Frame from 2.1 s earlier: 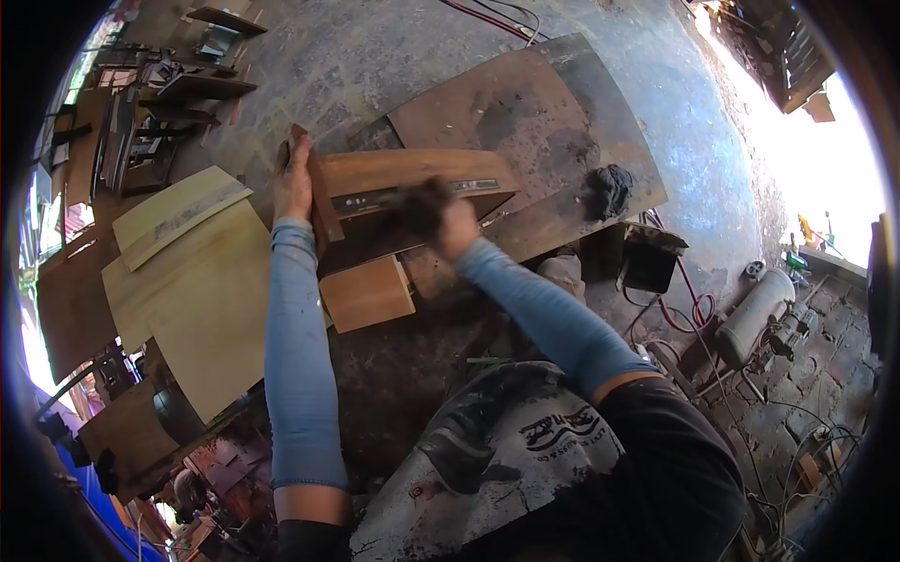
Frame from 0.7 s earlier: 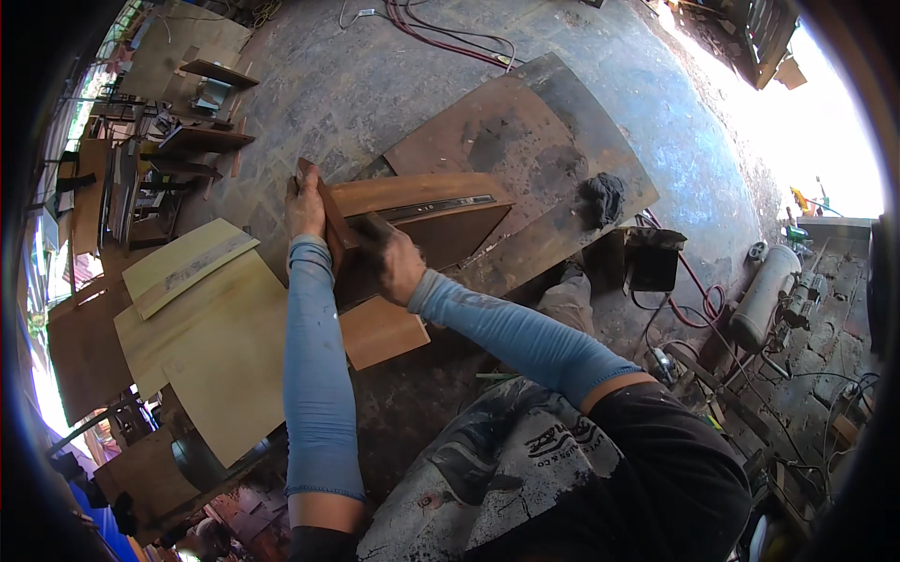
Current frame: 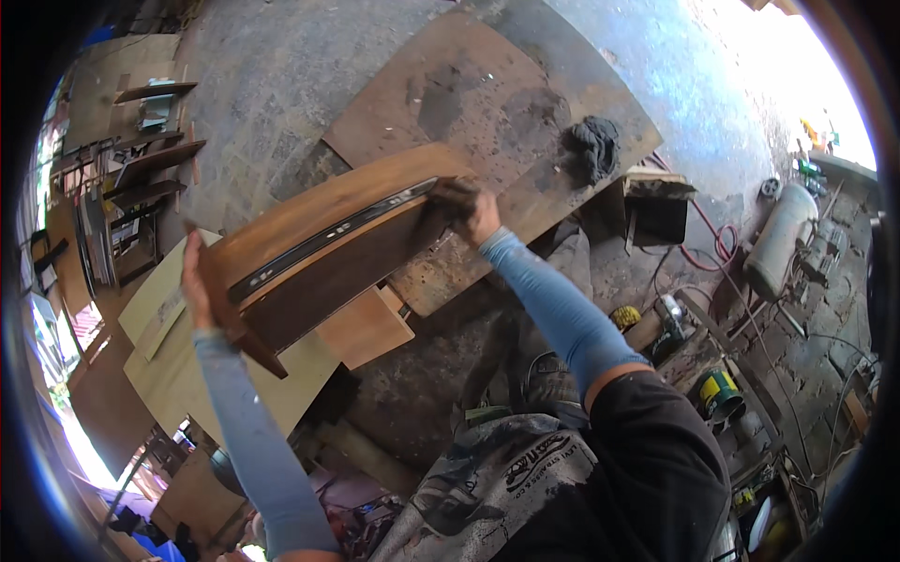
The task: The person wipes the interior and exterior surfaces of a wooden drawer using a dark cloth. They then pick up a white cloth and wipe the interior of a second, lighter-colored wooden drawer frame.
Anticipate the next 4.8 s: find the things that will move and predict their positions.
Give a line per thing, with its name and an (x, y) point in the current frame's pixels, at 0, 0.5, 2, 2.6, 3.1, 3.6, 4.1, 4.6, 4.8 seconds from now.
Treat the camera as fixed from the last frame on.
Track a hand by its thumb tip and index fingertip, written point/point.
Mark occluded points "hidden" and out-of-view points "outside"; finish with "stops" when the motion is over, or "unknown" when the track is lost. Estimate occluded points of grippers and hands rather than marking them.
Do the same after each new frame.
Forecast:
brown wooden drawer: (326, 253) (335, 248) (350, 280) (416, 268) (413, 303) (381, 313) (342, 160) (349, 170) (338, 177)
small gray stained rag: (450, 201) (473, 185) (273, 149) (451, 273) (374, 257) (428, 230) (447, 157) (448, 167) (480, 142)
left hand: (190, 242)/(200, 228) (186, 245)/(203, 234) (260, 236)/(253, 214) (414, 339)/(366, 297) (525, 381)/(506, 331) (448, 389)/(433, 348) (308, 213)/(277, 154) (295, 198)/(276, 153) (287, 200)/(268, 161)
right hand: (453, 208)/(436, 192) (469, 182)/(464, 172) (275, 188)/(269, 161) (479, 307)/(447, 282) (362, 247)/(353, 265) (404, 255)/(384, 237) (450, 170)/(445, 142) (457, 161)/(451, 148) (467, 163)/(464, 149)

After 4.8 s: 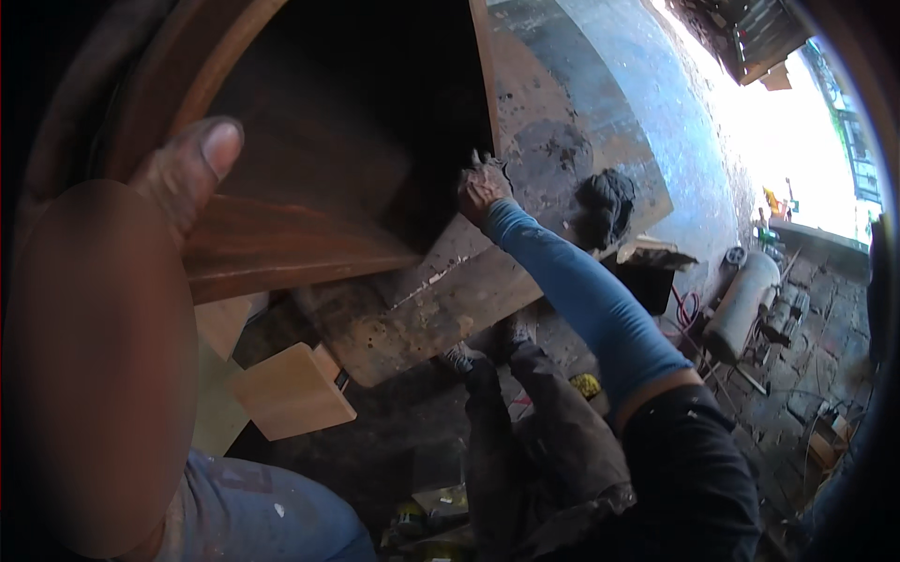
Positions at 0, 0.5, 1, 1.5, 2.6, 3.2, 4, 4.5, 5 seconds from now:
brown wooden drawer: (323, 148) (312, 121) (319, 89) (259, 113) (306, 126) (289, 89) (351, 69) (367, 86) (355, 51)
small gray stained rag: (481, 176) (466, 177) (409, 226) (415, 201) (407, 222) (407, 221) (389, 214) (205, 262) (244, 108)
left hand: (172, 181)/(169, 61) (140, 160)/(139, 69) (107, 112)/(114, 33) (105, 223)/(107, 145) (80, 215)/(152, 161) (89, 173)/(101, 59) (181, 105)/(164, 12) (173, 142)/(127, 50) (166, 92)/(144, 13)
right hand: (459, 199)/(457, 181) (452, 186)/(453, 176) (415, 239)/(393, 225) (471, 202)/(450, 191) (415, 216)/(401, 204) (417, 218)/(417, 220) (399, 222)/(390, 220) (254, 286)/(245, 236) (275, 148)/(249, 118)

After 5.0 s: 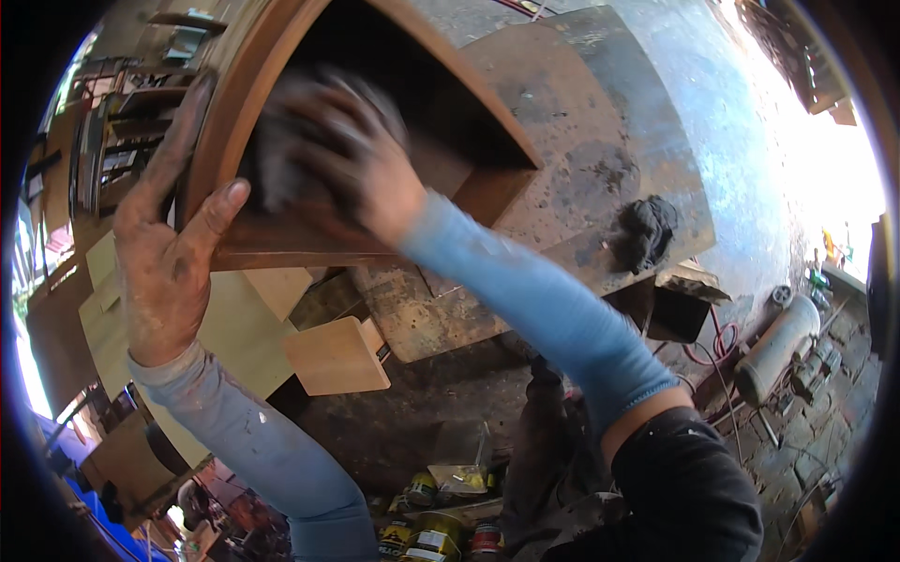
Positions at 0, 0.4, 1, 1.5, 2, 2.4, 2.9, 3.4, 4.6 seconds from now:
brown wooden drawer: (387, 133) (328, 154) (348, 166) (388, 153) (374, 141) (318, 141) (335, 110) (375, 127) (323, 257)
small gray stained rag: (309, 140) (330, 180) (415, 210) (418, 132) (438, 168) (426, 150) (249, 230) outside (417, 137)
left hand: (248, 180)/(205, 95) (239, 179)/(190, 108) (252, 181)/(201, 100) (271, 210)/(216, 120) (238, 214)/(184, 148) (217, 216)/(177, 163) (189, 199)/(179, 163) (145, 234)/(209, 189) (285, 430)/(237, 399)
right hand: (338, 175)/(315, 149) (348, 205)/(324, 196) (429, 216)/(418, 198) (388, 141)/(388, 122) (410, 165)/(431, 148) (405, 150)/(414, 150) (236, 151)/(240, 157) (229, 55)/(291, 12) (405, 147)/(394, 142)

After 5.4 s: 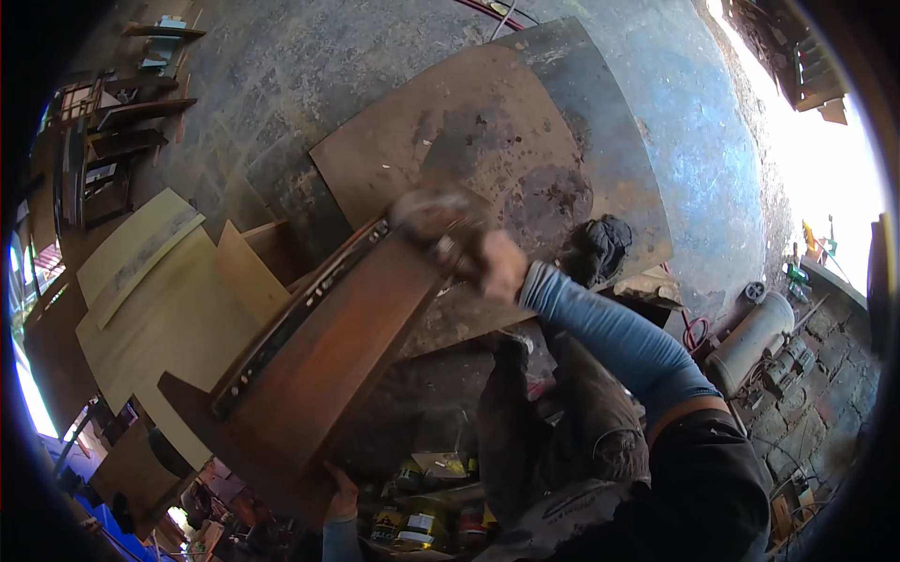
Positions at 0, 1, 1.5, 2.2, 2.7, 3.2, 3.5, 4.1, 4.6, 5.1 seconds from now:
brown wooden drawer: (323, 351) (379, 365) (335, 366) (344, 361) (327, 369) (309, 365) (311, 369) (259, 276) (270, 270) (264, 267)
small gray stained rag: (436, 222) (479, 236) (431, 308) (255, 414) (451, 511) (387, 383) (288, 387) (422, 276) (424, 230) (435, 207)
left hand: (335, 477)/(313, 462) (253, 428)/(210, 361) (190, 411)/(206, 407) (229, 363)/(239, 348) (205, 353)/(218, 347) (213, 351)/(226, 362) (202, 384)/(221, 380) (169, 249)/(148, 216) (157, 284)/(146, 240) (169, 338)/(151, 301)
right hand: (443, 255)/(422, 226) (483, 254)/(483, 223) (432, 348)/(411, 299) (327, 450)/(296, 415) (457, 505)/(432, 469) (393, 396)/(368, 348) (311, 419)/(294, 380) (421, 336)/(422, 266) (422, 256)/(428, 223) (436, 226)/(442, 216)

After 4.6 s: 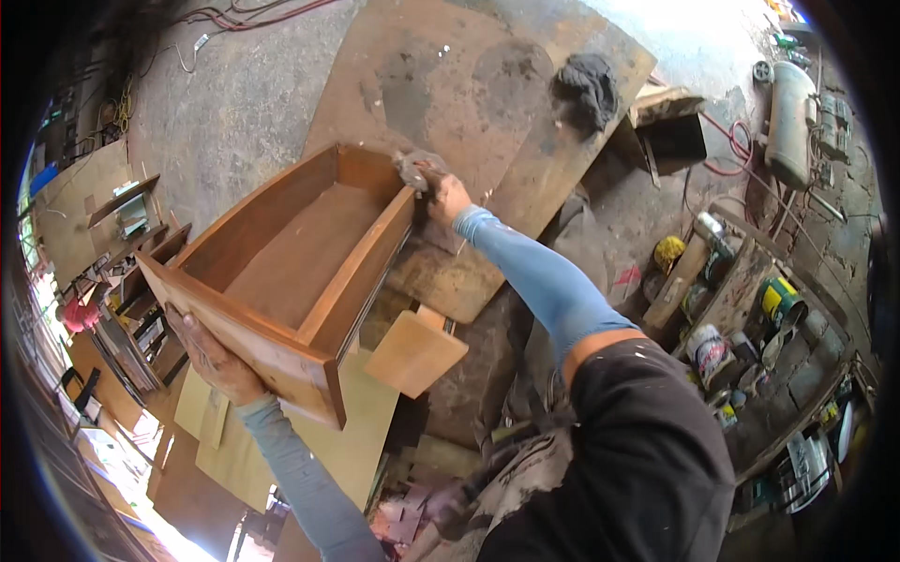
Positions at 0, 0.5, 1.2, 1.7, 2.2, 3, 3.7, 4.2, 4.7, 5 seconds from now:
brown wooden drawer: (288, 267) (295, 282) (297, 287) (296, 261) (275, 276) (301, 138) (310, 130) (302, 176) (262, 207) (279, 228)
small gray stained rag: (419, 171) (422, 152) (352, 152) (448, 176) (431, 196) (385, 148) (411, 261) (582, 250) (302, 187) (392, 157)
left hand: (190, 324)/(175, 305) (244, 391)/(218, 371) (242, 392)/(221, 373) (251, 382)/(211, 357) (189, 261)/(163, 244) (261, 27)/(221, 26) (284, 12)/(255, 0) (205, 72)/(193, 86) (141, 179)/(144, 186) (142, 309)/(152, 281)
right hand: (433, 194)/(417, 163) (429, 164)/(429, 154) (340, 165)/(343, 158) (445, 199)/(426, 165) (398, 236)/(394, 236) (347, 283)/(409, 179) (474, 307)/(445, 284) (629, 240)/(593, 233) (306, 223)/(280, 174) (403, 166)/(385, 146)

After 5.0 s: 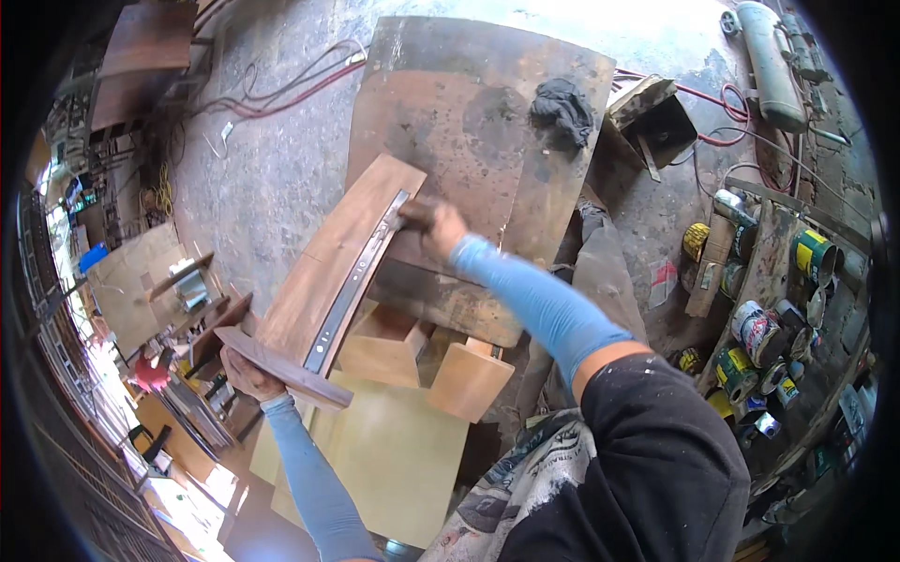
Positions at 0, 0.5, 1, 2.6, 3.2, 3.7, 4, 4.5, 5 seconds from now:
brown wooden drawer: (330, 281) (323, 310) (336, 381) (365, 336) (343, 395) (356, 401) (349, 408) (340, 369) (337, 345)
small gray stained rag: (416, 212) (408, 193) (451, 262) (551, 114) (521, 205) stops
bulky black cloth: (562, 111) (562, 111) (562, 111) (562, 111) (541, 160) (351, 345) (365, 352) (397, 390) (347, 348)
left hand: (227, 349)/(233, 330) (241, 347)/(242, 328) (285, 274)/(250, 277) (280, 299)/(267, 292) (425, 415)/(404, 405) (444, 350)/(412, 348) (428, 353)/(416, 350) (459, 341)/(431, 341) (458, 328)/(435, 331)
right hand: (422, 219)/(404, 207) (401, 204)/(387, 190) (428, 274)/(414, 238) (564, 110)/(562, 99) (603, 234)/(503, 211) (293, 364)/(249, 342) (379, 401)/(324, 407) (402, 427)/(382, 455) (362, 397)/(332, 406)

